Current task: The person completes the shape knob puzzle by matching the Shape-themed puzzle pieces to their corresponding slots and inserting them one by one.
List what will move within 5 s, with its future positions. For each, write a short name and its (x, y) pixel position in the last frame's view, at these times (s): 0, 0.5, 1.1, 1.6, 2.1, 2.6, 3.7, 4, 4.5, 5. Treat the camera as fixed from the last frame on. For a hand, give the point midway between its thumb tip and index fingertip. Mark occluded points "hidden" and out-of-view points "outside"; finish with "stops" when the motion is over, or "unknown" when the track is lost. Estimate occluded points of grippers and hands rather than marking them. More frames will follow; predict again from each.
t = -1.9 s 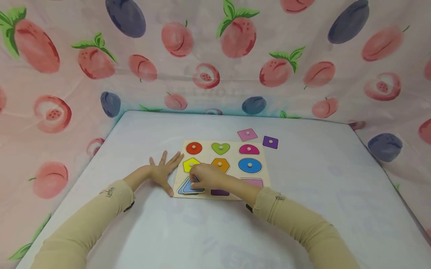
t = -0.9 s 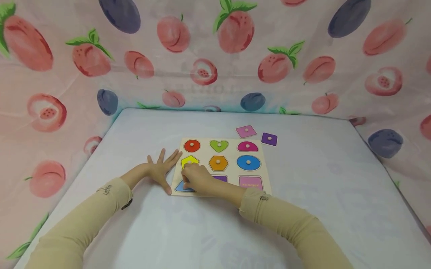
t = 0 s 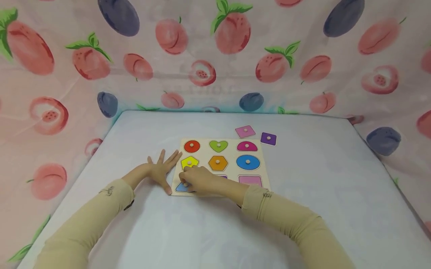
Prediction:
right hand: (187, 188) (201, 177) (221, 166) (246, 152) (261, 142) (269, 136) (270, 138) stops

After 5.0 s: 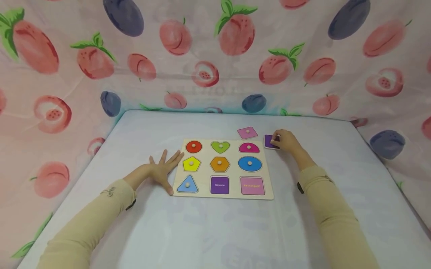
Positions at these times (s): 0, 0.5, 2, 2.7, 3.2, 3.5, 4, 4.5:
purple square puzzle piece: (272, 142) (270, 142) (246, 159) (234, 168) (229, 175) (225, 178) (220, 183) (219, 184)
right hand: (274, 141) (271, 142) (245, 159) (235, 168) (228, 175) (226, 178) (220, 183) (218, 184)

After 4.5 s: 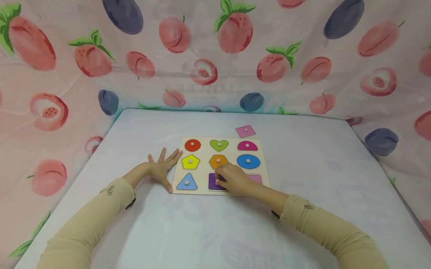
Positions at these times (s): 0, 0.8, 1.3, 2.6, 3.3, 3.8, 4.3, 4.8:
right hand: (217, 182) (218, 183) (215, 180) (243, 135) (247, 129) stops

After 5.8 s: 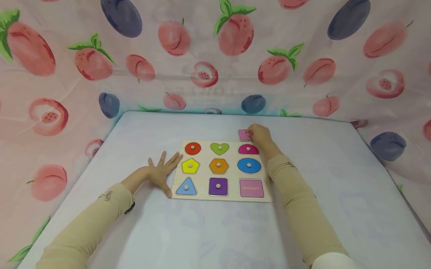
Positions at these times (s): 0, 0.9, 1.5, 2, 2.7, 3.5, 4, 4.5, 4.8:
pink rectangle puzzle piece: (248, 135) (251, 134) (250, 142) (249, 147) (254, 163) (256, 179) (255, 186) stops
right hand: (249, 133) (252, 133) (250, 140) (250, 145) (255, 162) (257, 179) (256, 186) stops

